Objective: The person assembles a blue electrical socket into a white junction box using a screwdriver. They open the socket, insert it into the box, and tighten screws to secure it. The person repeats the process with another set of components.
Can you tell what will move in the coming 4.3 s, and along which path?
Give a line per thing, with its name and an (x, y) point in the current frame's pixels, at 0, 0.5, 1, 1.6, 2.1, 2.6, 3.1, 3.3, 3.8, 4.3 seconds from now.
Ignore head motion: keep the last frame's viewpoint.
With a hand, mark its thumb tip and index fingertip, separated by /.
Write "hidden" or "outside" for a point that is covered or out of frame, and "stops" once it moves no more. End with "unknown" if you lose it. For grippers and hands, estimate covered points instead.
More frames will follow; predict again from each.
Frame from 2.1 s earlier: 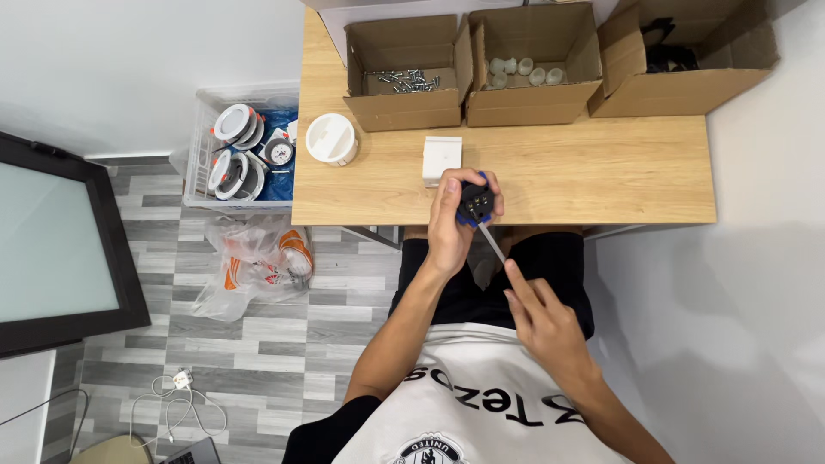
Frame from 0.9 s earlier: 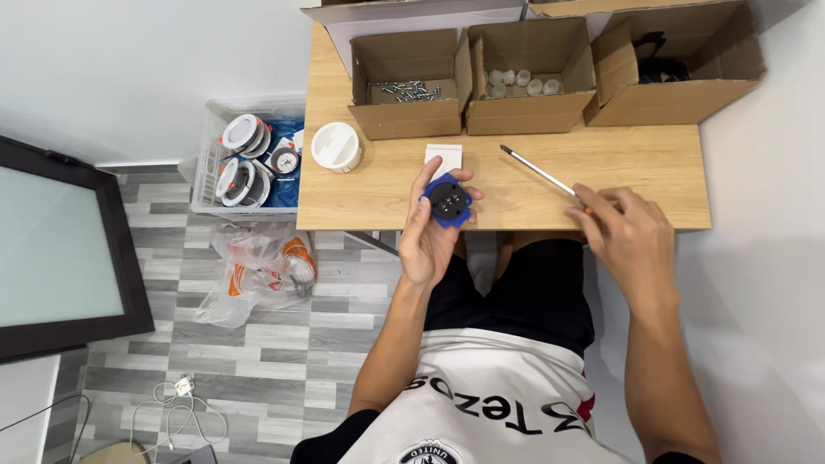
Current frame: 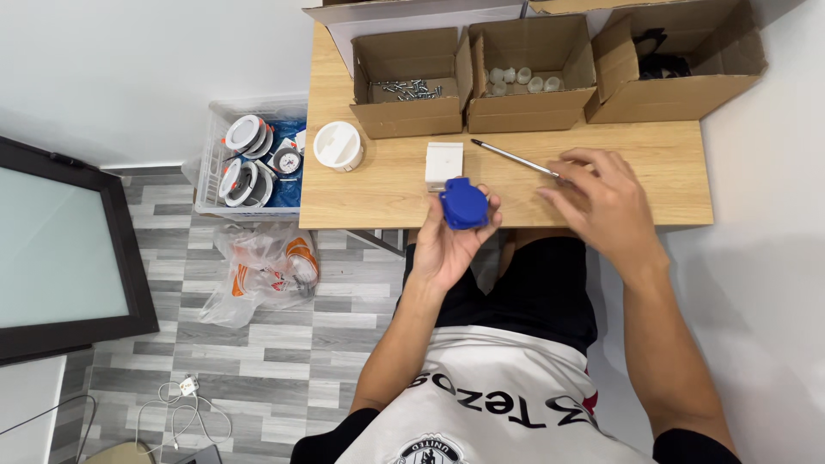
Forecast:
blue socket with flip lid and black back: (464, 205) (483, 218) stops
left hand: (432, 196)/(469, 180) (455, 193)/(500, 194) (455, 202)/(498, 195) (462, 209)/(506, 210) (451, 206)/(503, 212) (452, 206)/(503, 207) (452, 206)/(501, 203) stops
right hand: (544, 190)/(546, 167) (473, 242)/(475, 199) (485, 232)/(496, 190) (507, 169)/(515, 158) (505, 165)/(509, 159) (505, 163)/(512, 156) (502, 165)/(511, 159) (502, 169)/(510, 162) stops

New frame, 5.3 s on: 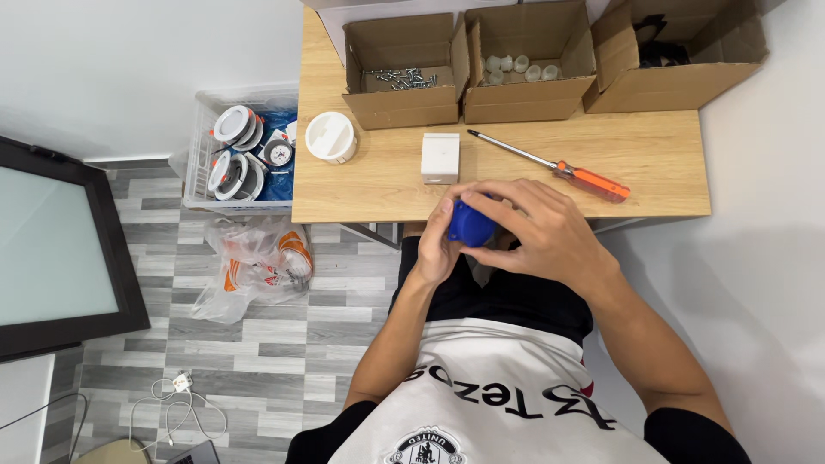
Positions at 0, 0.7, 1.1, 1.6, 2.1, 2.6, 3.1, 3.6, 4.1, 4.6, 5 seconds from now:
blue socket with flip lid and black back: (472, 222) (480, 212) (484, 210) (490, 199) (497, 183) (483, 73) outside hidden hidden hidden hidden
empty white junction box: (440, 157) (440, 157) (440, 157) (440, 157) (440, 157) (440, 157) (440, 157) (437, 160) (455, 179) (495, 190) (495, 186)
left hand: (444, 201)/(479, 183) (470, 226)/(476, 174) (482, 232)/(473, 175) (496, 222)/(487, 189) (495, 219)/(483, 179) (487, 83)/(484, 40) outside (405, 143)/(406, 136) (451, 184)/(437, 130) (492, 214)/(494, 184) (485, 215)/(474, 143)
right hand: (465, 240)/(464, 197) (482, 228)/(490, 186) (492, 220)/(498, 179) (519, 207)/(499, 170) (493, 219)/(508, 157) (492, 190)/(525, 118) (471, 189)/(473, 151) (434, 187)/(439, 132) (453, 207)/(462, 152) (509, 193)/(505, 143) (505, 222)/(513, 157)

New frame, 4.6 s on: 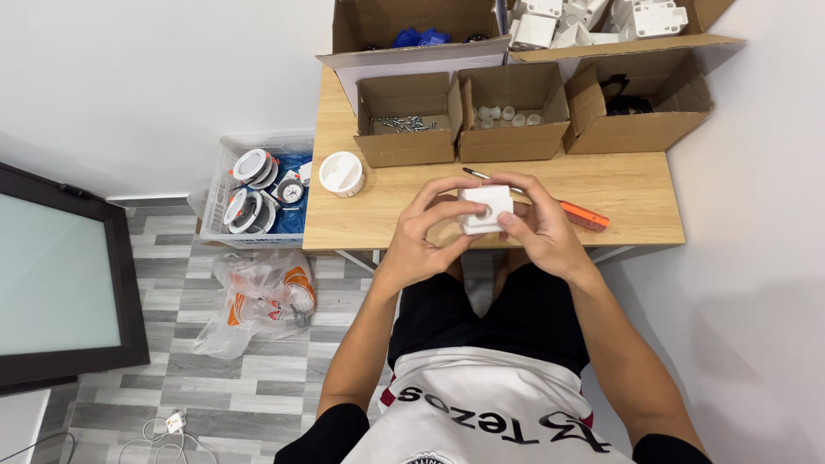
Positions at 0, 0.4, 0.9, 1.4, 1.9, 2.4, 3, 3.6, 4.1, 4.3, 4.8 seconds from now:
empty white junction box: (486, 209) (487, 205) (491, 205) (490, 217) (491, 207) (497, 208) stops
left hand: (485, 233)/(486, 206) (480, 235)/(469, 173) (488, 238)/(486, 202) (485, 235)/(482, 183) (494, 241)/(482, 184) (493, 237)/(480, 171) (498, 240)/(485, 180) (497, 240)/(486, 174) (492, 234)/(485, 174) (495, 235)/(488, 178) (499, 249)/(488, 185)
right hand: (502, 217)/(496, 175) (499, 242)/(503, 186) (510, 222)/(517, 166) (501, 255)/(513, 175) (513, 220)/(514, 163) (510, 234)/(517, 166) (538, 203)/(523, 162) (523, 221)/(518, 171) (521, 233)/(517, 183) (518, 237)/(515, 186) (529, 218)/(520, 167)

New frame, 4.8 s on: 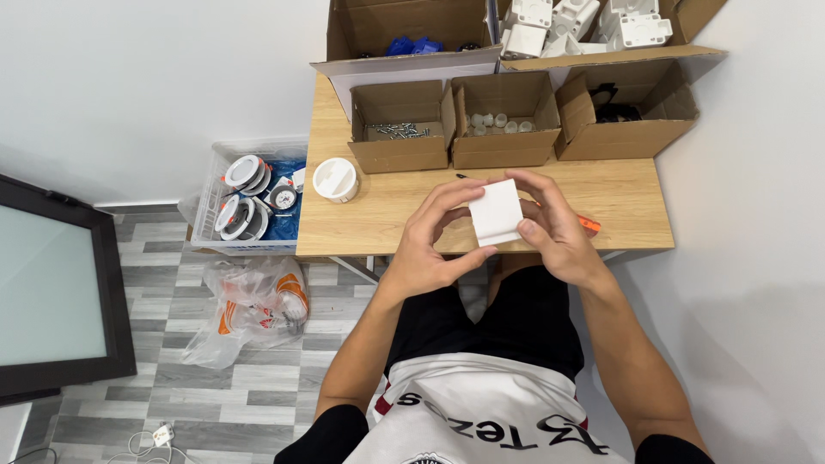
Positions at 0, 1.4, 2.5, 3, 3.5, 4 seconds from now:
right hand: (523, 221)/(514, 170) (516, 243)/(515, 181) (502, 245)/(529, 166) (497, 253)/(523, 171) (488, 252)/(514, 176) (544, 207)/(506, 166)

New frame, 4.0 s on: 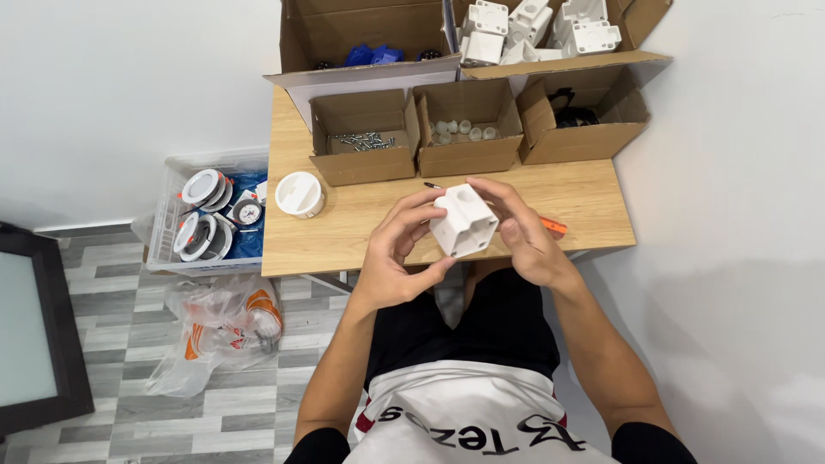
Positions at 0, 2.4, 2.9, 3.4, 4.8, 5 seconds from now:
left hand: (456, 263)/(444, 212) (440, 221)/(438, 201) (442, 222)/(438, 202) (407, 231)/(407, 210) (311, 188)/(308, 186) (313, 200)/(311, 192)

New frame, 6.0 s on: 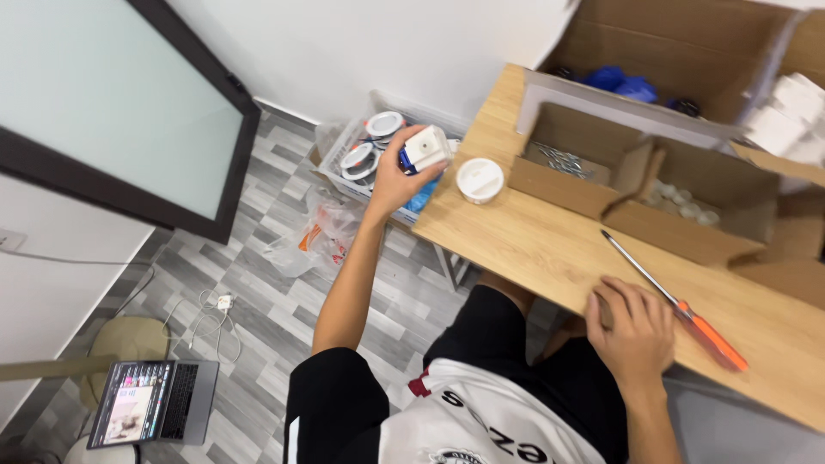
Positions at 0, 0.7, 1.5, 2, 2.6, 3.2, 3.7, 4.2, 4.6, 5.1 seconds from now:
white junction box with blue socket fitted: (423, 150) (588, 275) (593, 276) (596, 277) (600, 276) (599, 270) (598, 275) (596, 276) (601, 273) (608, 271)
small translucent white plastic cap: hidden (621, 284) (622, 279) (626, 279) (632, 276) (640, 267) (647, 259) (724, 225) hidden hidden
left hand: (445, 166)/(428, 130) (602, 300)/(607, 256) (605, 304)/(614, 258) (609, 304)/(616, 258) (608, 302)/(613, 256) (607, 296)/(610, 255) (607, 297)/(611, 253) (608, 302)/(609, 257) (611, 299)/(615, 253) (578, 284)/(632, 268)
right hand: (596, 292)/(597, 289) (600, 272)/(610, 264) (603, 278)/(610, 265) (607, 280)/(611, 266) (619, 285)/(611, 267) (617, 282)/(602, 264) (644, 268)/(641, 252) (687, 222)/(702, 213) (732, 191)/(700, 179) (732, 255)/(731, 255)

